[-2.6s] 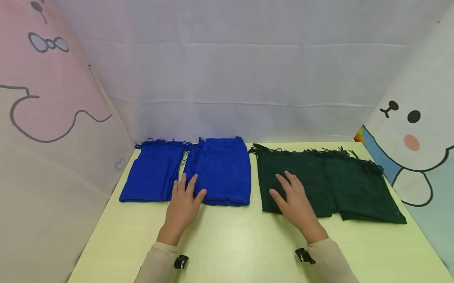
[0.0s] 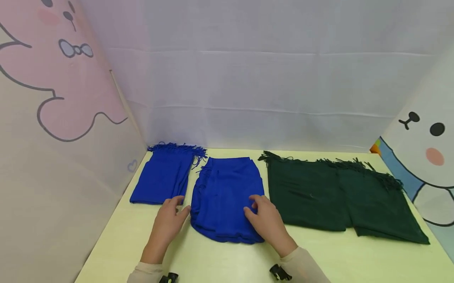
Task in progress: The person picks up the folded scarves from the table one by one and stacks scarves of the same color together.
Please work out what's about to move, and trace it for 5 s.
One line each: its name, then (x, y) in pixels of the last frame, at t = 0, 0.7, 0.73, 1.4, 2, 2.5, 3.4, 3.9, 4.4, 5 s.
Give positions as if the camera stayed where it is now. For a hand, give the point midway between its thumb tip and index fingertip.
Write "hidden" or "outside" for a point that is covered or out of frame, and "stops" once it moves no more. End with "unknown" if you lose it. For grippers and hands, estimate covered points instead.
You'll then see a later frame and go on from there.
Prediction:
folded blue fringed scarf: (165, 175) (165, 175) (165, 175) (165, 175) (165, 175) (166, 174) (164, 176) (166, 177) (163, 173) (171, 160)
left hand: (185, 202) (127, 192) (127, 192) (137, 190) (140, 188) (137, 188) (137, 192) (140, 194) (137, 181) (146, 162)
right hand: (245, 204) (194, 190) (193, 190) (181, 194) (183, 194) (183, 196) (172, 189) (179, 186) (186, 173) (194, 159)

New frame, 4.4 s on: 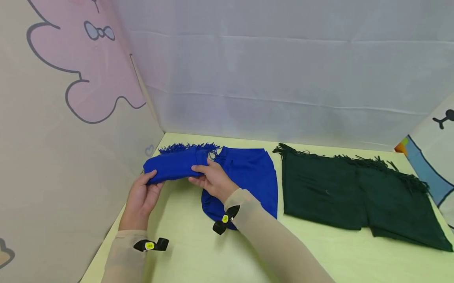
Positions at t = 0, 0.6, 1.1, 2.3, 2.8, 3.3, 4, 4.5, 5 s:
folded blue fringed scarf: (179, 161) (187, 150) (217, 138) (255, 121) (248, 134) (246, 164) (245, 179) (245, 183) (246, 184)
left hand: (153, 167) (162, 150) (193, 136) (231, 113) (226, 129) (222, 168) (223, 197) (224, 208) (223, 212)
right hand: (200, 162) (209, 149) (237, 138) (278, 119) (265, 138) (263, 176) (261, 204) (260, 214) (259, 216)

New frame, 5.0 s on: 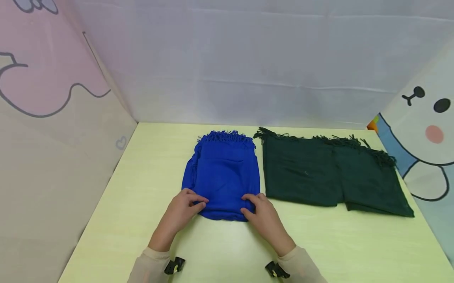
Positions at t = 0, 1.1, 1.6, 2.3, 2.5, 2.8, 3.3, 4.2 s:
left hand: (205, 204) (215, 178) (250, 173) (269, 173) (268, 173) (271, 177) (279, 178) (277, 176)
right hand: (241, 205) (252, 190) (291, 184) (350, 200) (354, 205) (350, 207) (335, 208) (325, 194)

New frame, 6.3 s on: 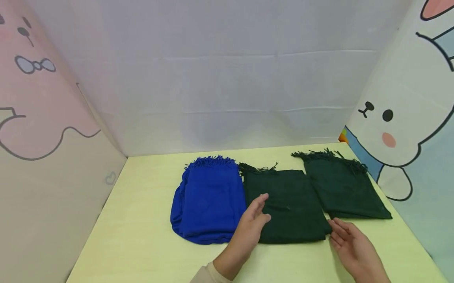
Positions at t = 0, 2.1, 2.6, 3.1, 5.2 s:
left hand: (268, 204) (323, 209) (327, 211) (327, 210) (335, 199)
right hand: (335, 217) (373, 196) unknown

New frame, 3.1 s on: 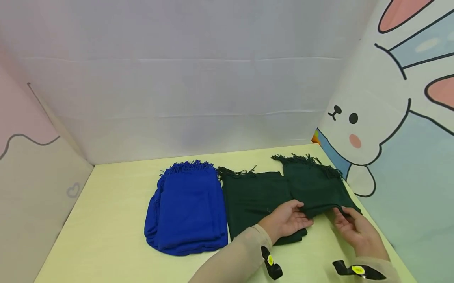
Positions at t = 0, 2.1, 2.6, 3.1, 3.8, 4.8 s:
folded dark green scarf: (316, 186) (320, 191) (328, 191) (345, 191) (331, 182) (292, 164)
left hand: (304, 209) (310, 198) (310, 193) (314, 186) (296, 181) (264, 165)

